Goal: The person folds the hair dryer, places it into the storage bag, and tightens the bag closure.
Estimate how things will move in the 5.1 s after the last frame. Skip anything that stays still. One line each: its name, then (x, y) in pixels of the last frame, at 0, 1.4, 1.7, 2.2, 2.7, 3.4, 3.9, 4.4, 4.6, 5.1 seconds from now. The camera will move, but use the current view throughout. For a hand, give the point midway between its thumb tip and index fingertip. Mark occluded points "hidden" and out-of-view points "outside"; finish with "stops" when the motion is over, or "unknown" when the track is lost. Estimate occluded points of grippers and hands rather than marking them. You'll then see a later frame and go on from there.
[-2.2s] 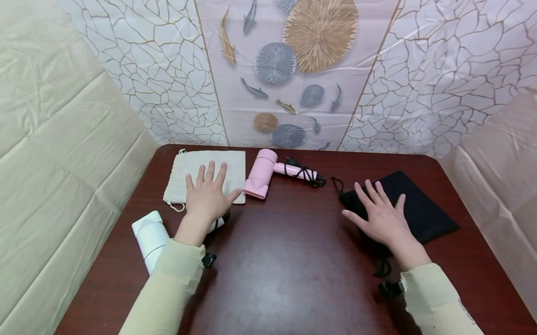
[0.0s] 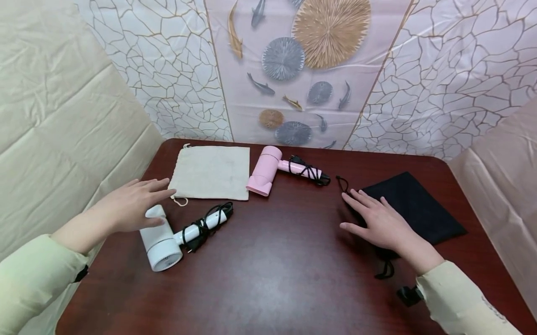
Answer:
white folding hair dryer with black cord: (164, 242) (164, 242) (164, 242) (172, 243) (182, 248) (190, 251) (193, 253) (197, 254) (206, 248) (245, 242)
left hand: (176, 207) (165, 233) (166, 233) (173, 241) (188, 248) (196, 252) (198, 253) (204, 253) (213, 246) (249, 240)

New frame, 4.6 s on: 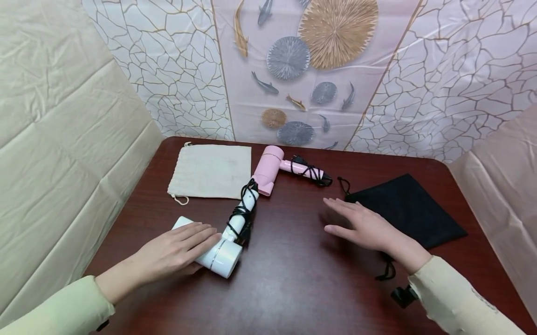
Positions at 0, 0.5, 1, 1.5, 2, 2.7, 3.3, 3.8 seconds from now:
white folding hair dryer with black cord: (212, 248) (251, 241) (275, 234) (291, 233) (298, 233) (304, 238) stops
left hand: (216, 246) (253, 240) (276, 234) (291, 234) (300, 235) (305, 241) stops
right hand: (330, 213) (323, 206) (327, 186) (329, 184) (324, 183) (323, 186) (306, 184) (299, 190)

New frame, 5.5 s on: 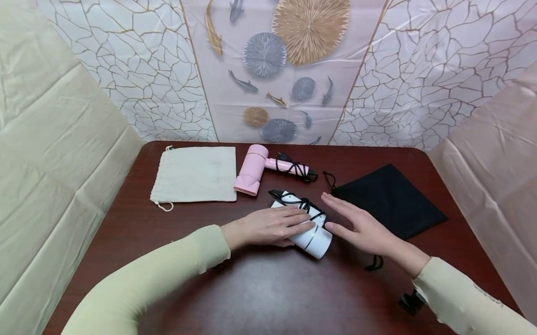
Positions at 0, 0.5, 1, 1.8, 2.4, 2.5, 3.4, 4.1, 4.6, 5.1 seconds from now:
cream cloth drawstring bag: (196, 174) (196, 174) (196, 174) (196, 174) (196, 174) (196, 174) (195, 176) (195, 186) (194, 196) (195, 197)
left hand: (308, 232) (306, 231) (293, 223) (212, 186) (182, 184) (180, 185) (180, 203) (194, 231) (189, 220) (167, 219)
right hand: (329, 209) (329, 213) (325, 220) (306, 237) (308, 237) (309, 237) stops

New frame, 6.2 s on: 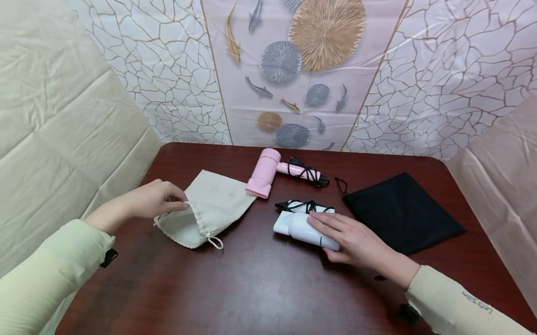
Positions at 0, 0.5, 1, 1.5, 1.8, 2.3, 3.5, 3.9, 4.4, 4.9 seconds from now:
white folding hair dryer with black cord: (307, 224) (308, 223) (308, 222) (310, 224) (311, 223) (307, 228) (280, 226) (269, 227) (265, 230) (263, 231)
cream cloth drawstring bag: (206, 206) (194, 205) (180, 200) (208, 208) (217, 209) (220, 215) (219, 219) (222, 222) stops
left hand: (193, 209) (178, 186) (172, 181) (215, 202) (233, 203) (247, 208) (251, 215) (257, 214) stops
right hand: (321, 232) (323, 231) (321, 231) (325, 232) (326, 234) (323, 239) (297, 240) (289, 241) (279, 242) (274, 240)

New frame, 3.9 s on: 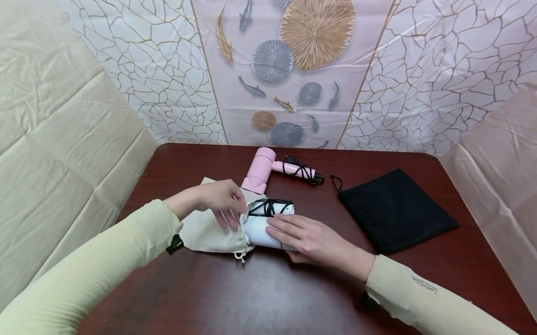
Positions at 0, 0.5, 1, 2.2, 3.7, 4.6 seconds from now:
left hand: (251, 213) (254, 213) (253, 213) (254, 216) (260, 214) (262, 213)
right hand: (283, 238) (273, 240) (268, 238) (280, 242) (273, 237) (277, 238)

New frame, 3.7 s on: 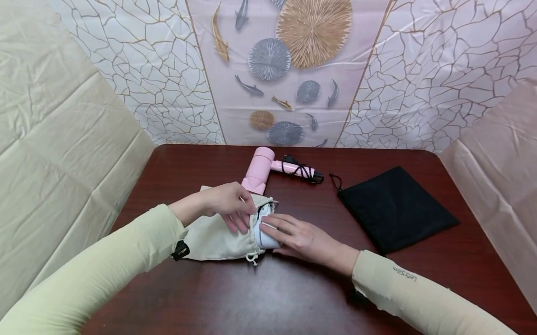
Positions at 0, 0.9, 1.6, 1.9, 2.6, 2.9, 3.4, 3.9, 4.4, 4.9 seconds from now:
white folding hair dryer with black cord: (263, 230) (266, 233) (265, 234) (264, 234) (259, 236) (258, 236) (258, 236) (257, 238) (255, 241) (247, 243)
cream cloth drawstring bag: (222, 228) (223, 227) (224, 222) (224, 218) (222, 212) stops
left hand: (259, 215) (261, 214) (263, 220) (265, 222) (262, 225) (253, 229) (248, 250) (246, 254) (243, 250) (244, 243)
right hand: (273, 238) (276, 239) (278, 228) (273, 225) (265, 223) (271, 220) (267, 217) (266, 218) (266, 218) (261, 218)

